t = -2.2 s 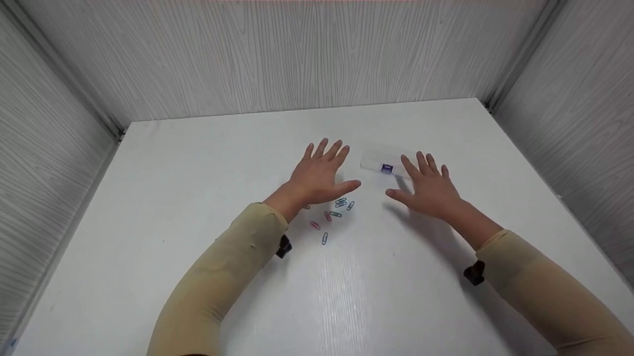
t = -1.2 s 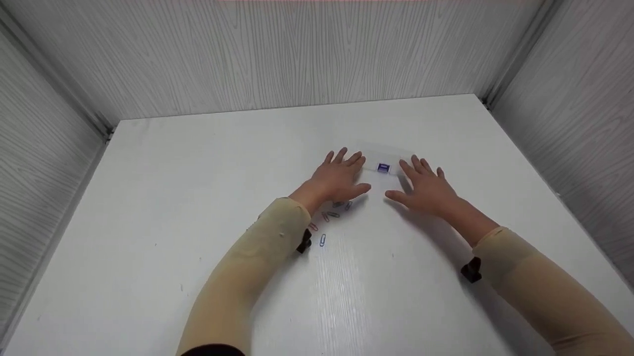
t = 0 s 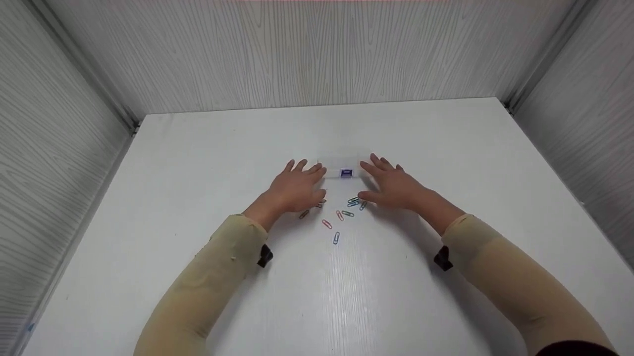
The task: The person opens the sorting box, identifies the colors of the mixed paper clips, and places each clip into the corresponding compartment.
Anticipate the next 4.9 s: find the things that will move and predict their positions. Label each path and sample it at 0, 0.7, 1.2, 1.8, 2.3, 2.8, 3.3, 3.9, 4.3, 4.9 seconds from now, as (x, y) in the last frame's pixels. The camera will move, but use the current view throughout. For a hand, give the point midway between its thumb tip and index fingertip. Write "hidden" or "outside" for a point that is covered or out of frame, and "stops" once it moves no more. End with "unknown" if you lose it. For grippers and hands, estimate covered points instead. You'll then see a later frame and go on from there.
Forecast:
clear plastic sorting box with blue latch: (344, 166) (330, 172) stops
left hand: (322, 175) (307, 181) (305, 182) (303, 181) (311, 169) (320, 164) (324, 173) (322, 174) (321, 174) (320, 179)

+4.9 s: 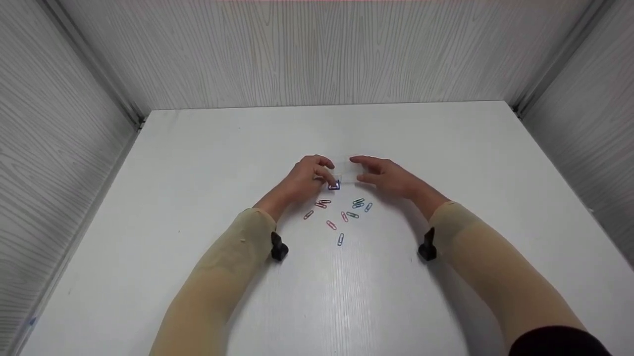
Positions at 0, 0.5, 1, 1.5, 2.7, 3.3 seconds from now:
left hand: (325, 179) (325, 172) (315, 167) (310, 166) (306, 143) (302, 135)

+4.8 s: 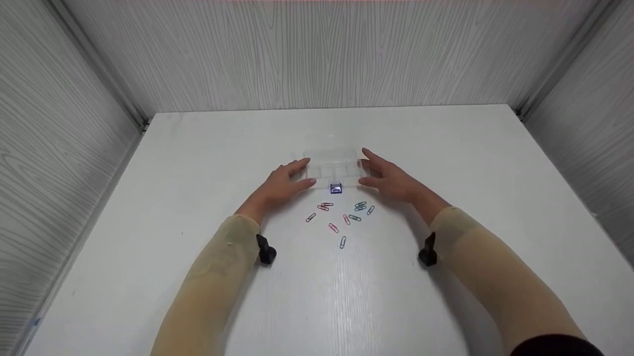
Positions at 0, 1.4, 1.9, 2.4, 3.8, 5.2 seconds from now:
blue paper clip: (371, 210) (371, 210) (370, 211) (369, 211) (371, 211) (353, 162)
right hand: (355, 159) (367, 201) (367, 203) (368, 205) (369, 205) (353, 160)

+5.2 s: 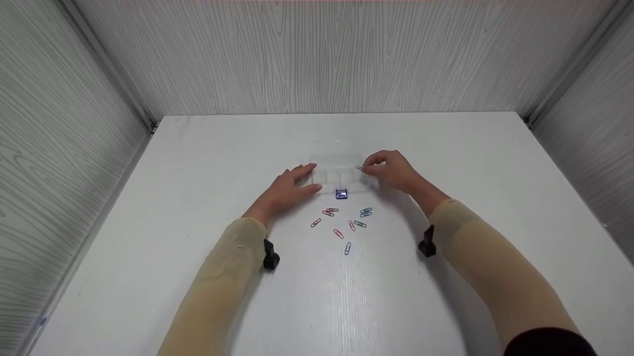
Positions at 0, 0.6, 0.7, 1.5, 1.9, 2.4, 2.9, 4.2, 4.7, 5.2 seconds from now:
blue paper clip: (366, 215) (366, 215) (366, 215) (366, 215) (366, 215) (365, 214) (366, 216) (367, 217) (370, 214) (370, 186)
right hand: (359, 165) (360, 163) (360, 162) (368, 193) (367, 204) (365, 210) (365, 211) (368, 211) (368, 206) (370, 182)

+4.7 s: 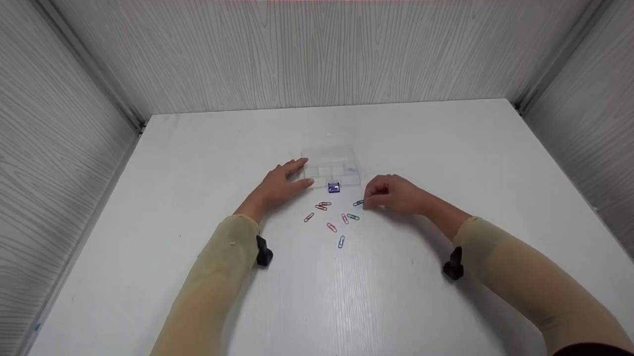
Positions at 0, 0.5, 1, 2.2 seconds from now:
blue paper clip: (363, 207) (362, 179) (356, 160) (351, 168)
right hand: (361, 199) (362, 174) (357, 158) (354, 153)

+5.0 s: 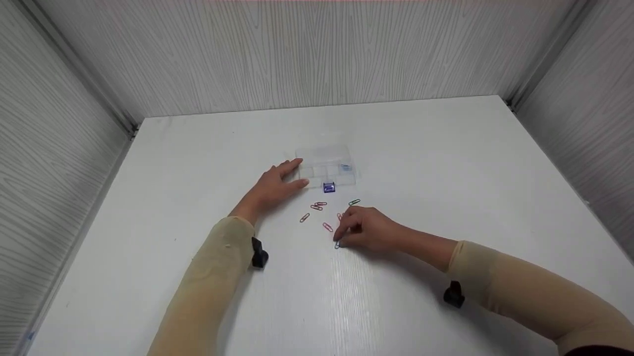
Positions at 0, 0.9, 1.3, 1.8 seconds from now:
blue paper clip: (338, 244) (337, 244) (342, 231) (345, 185)
right hand: (333, 238) (336, 237) (341, 222) (347, 179)

